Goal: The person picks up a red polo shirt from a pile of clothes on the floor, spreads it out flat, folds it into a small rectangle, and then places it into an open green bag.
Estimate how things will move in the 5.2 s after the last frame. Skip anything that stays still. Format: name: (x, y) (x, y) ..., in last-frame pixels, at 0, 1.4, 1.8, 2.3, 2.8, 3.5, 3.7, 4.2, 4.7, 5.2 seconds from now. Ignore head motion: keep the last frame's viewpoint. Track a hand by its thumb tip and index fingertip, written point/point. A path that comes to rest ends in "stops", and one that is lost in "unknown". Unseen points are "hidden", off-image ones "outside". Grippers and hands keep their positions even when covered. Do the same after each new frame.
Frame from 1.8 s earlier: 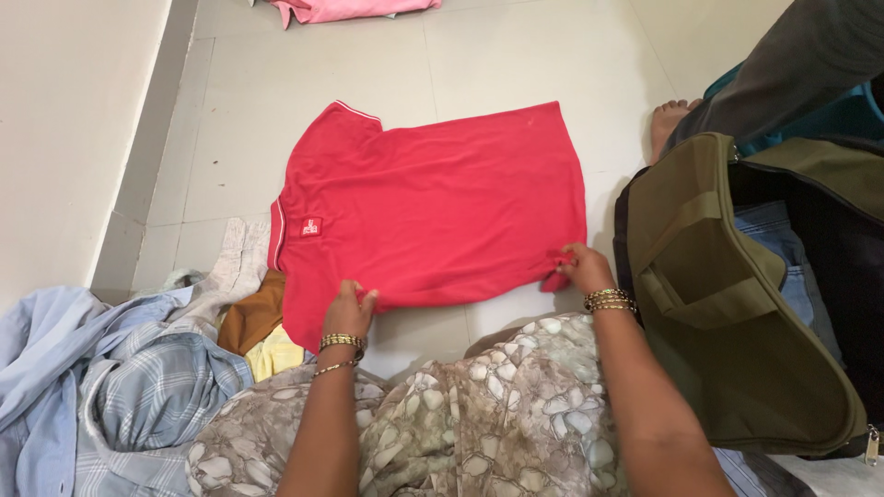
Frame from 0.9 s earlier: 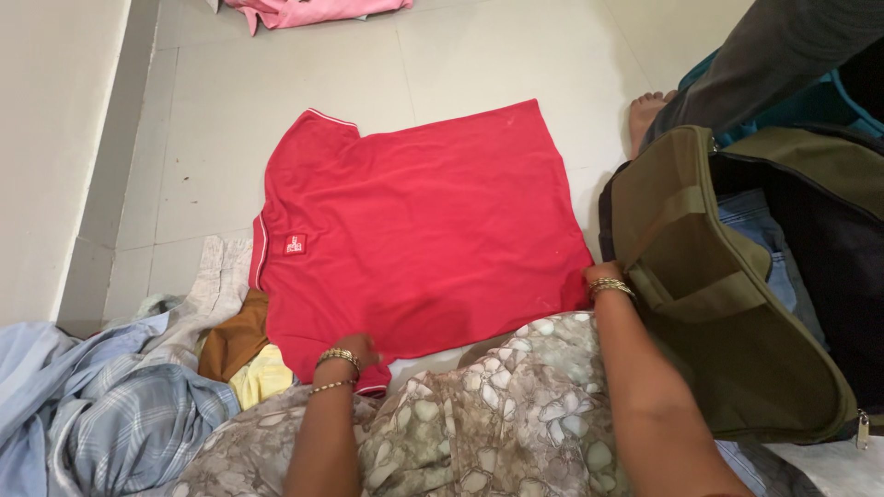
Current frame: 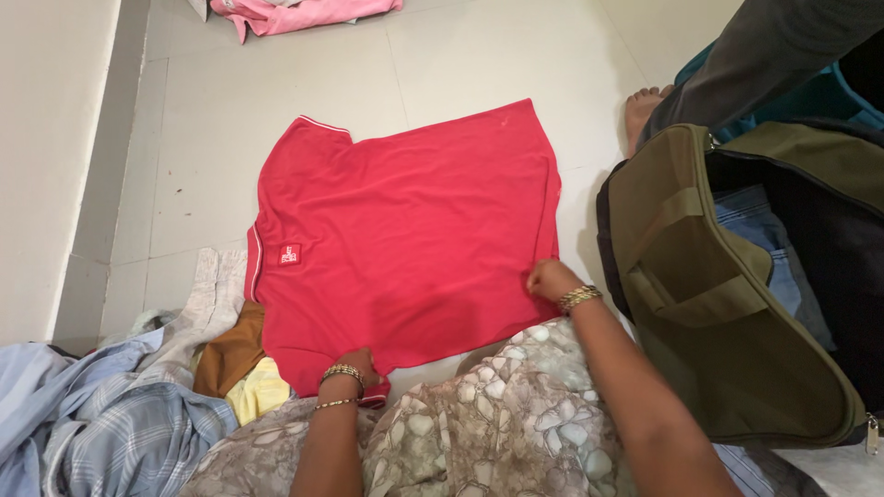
red polo shirt: (407, 242) (432, 237) (427, 239) (417, 252) (423, 253) (423, 253) (425, 253) (418, 258) (422, 251) (417, 246)
left hand: (382, 383)/(369, 362) (269, 326)/(268, 322) (287, 327)/(286, 326) (417, 383)/(405, 383) (389, 316)/(374, 322) (414, 281)/(382, 264) (424, 275)/(400, 255) (440, 270)/(415, 246) (475, 329)/(467, 293) (432, 339)/(414, 309)
right hand: (536, 287)/(533, 286) (557, 298)/(567, 272) (550, 282)/(568, 269) (499, 350)/(500, 344) (530, 265)/(535, 271) (511, 245)/(531, 223) (511, 240)/(526, 221) (538, 233)/(557, 215) (539, 270)/(543, 257) (542, 266)/(545, 260)

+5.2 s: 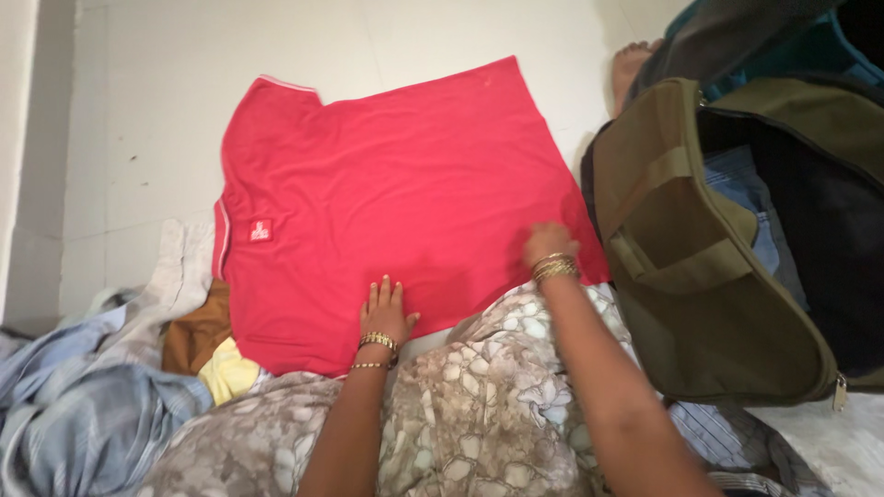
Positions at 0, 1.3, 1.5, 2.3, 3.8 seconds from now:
left hand: (416, 316)/(397, 284) (392, 273)/(398, 274) (390, 270)/(396, 270) (331, 257)/(293, 241) (380, 246)/(351, 219)
right hand: (531, 241)/(533, 234) (398, 319)/(400, 314) (396, 312)/(398, 307) (393, 291)/(384, 262) (402, 254)/(408, 224)

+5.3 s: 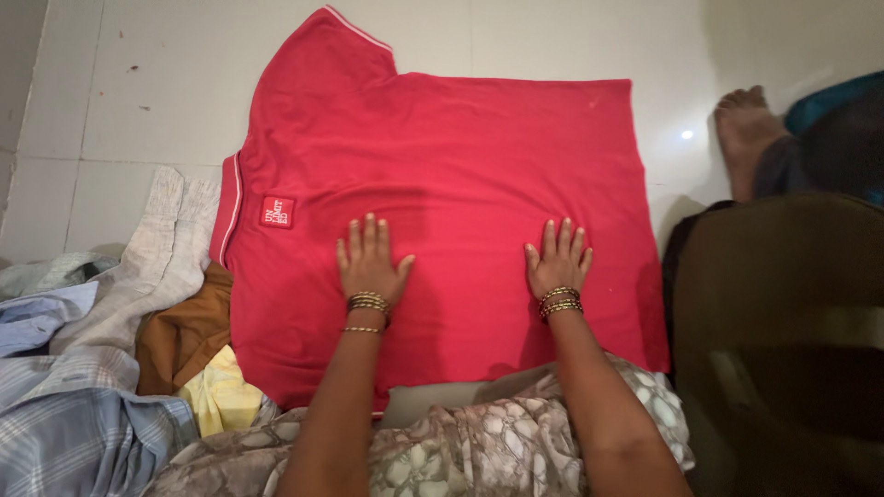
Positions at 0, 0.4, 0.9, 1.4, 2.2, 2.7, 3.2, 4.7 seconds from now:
red polo shirt: (439, 228) (434, 233) (438, 226) (444, 205) (447, 205) (452, 206) (439, 197) (443, 194)
left hand: (411, 255)/(380, 219) (454, 311)/(437, 269) (413, 333)/(381, 287) (359, 358)/(335, 337) (335, 327)/(333, 317) (330, 340)/(331, 322) (304, 285)/(305, 266) (316, 240)/(301, 206)
right hand: (527, 244)/(553, 220) (532, 267)/(564, 246) (593, 284)/(609, 277) (621, 291)/(639, 291) (647, 288)/(643, 295) (662, 264)/(658, 270) (654, 260)/(660, 257) (662, 247)/(666, 245)

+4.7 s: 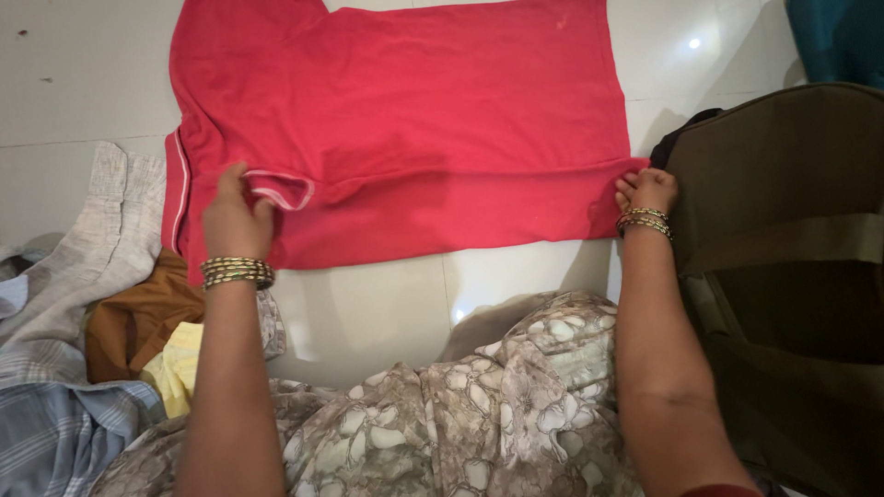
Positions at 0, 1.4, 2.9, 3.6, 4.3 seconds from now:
red polo shirt: (401, 138) (405, 134) (398, 164) stops
left hand: (264, 199)/(241, 164) (170, 259)/(168, 262) (432, 234)/(410, 197) (462, 232)/(443, 192) (300, 194)/(295, 180)
right hand: (646, 170)/(650, 168) (456, 245)/(451, 240) (493, 201)/(518, 171) (550, 175)/(586, 153) (616, 158)/(618, 163)

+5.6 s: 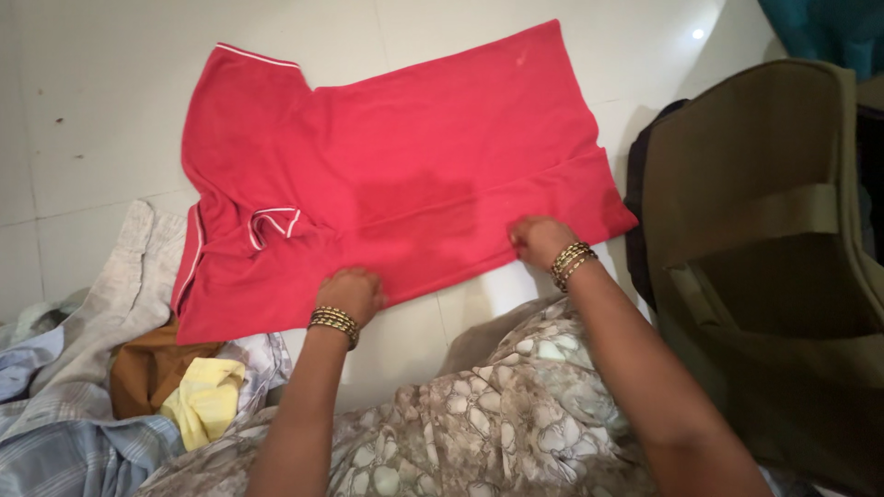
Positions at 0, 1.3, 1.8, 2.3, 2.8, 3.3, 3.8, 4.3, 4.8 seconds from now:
red polo shirt: (394, 191) (378, 202) (378, 199) (380, 213) (375, 202) (367, 190) (388, 172) (395, 171) (386, 182)
small dark red scrap: hidden hidden hidden hidden (418, 314) (418, 314) (418, 314) (386, 310) (368, 352)
left hand: (379, 292)/(373, 288) (462, 195)/(456, 163) (423, 158)/(399, 133) (410, 138)/(387, 112) (390, 135)/(359, 102) (439, 265)/(422, 224) (310, 285)/(300, 259) (197, 292)/(162, 283) (169, 302)/(161, 295)
right hand: (522, 248)/(516, 239) (494, 181)/(501, 149) (526, 137)/(554, 110) (501, 114)/(528, 85) (520, 108)/(541, 77) (533, 236)/(537, 199) (502, 245)/(506, 229) (410, 311)/(408, 309) (385, 364)/(379, 353)

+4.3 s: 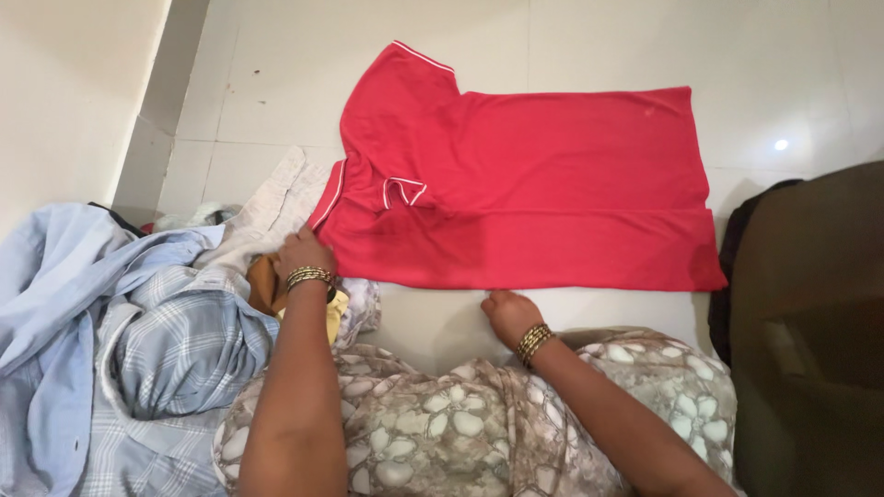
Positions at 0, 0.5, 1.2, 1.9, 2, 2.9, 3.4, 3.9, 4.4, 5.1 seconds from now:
red polo shirt: (514, 189) (503, 197) stops
small dark red scrap: (489, 295) (467, 332) (439, 378) stops
left hand: (330, 246)/(307, 232) (306, 249)/(298, 243) (347, 194)/(349, 197) (349, 237)/(341, 239) (355, 244)/(342, 231) (378, 272)/(374, 259) (391, 270)/(379, 255) (385, 255)/(375, 257) (345, 242)/(337, 228) (404, 259)/(381, 219)
right hand: (493, 312)/(491, 310) (461, 352)/(457, 342) (423, 209)/(416, 198) (426, 261)/(417, 250) (427, 262)/(419, 252) (443, 225)/(441, 220) (427, 231)/(430, 227) (428, 231)/(431, 224) (395, 259)/(397, 236) (471, 260)/(483, 227)

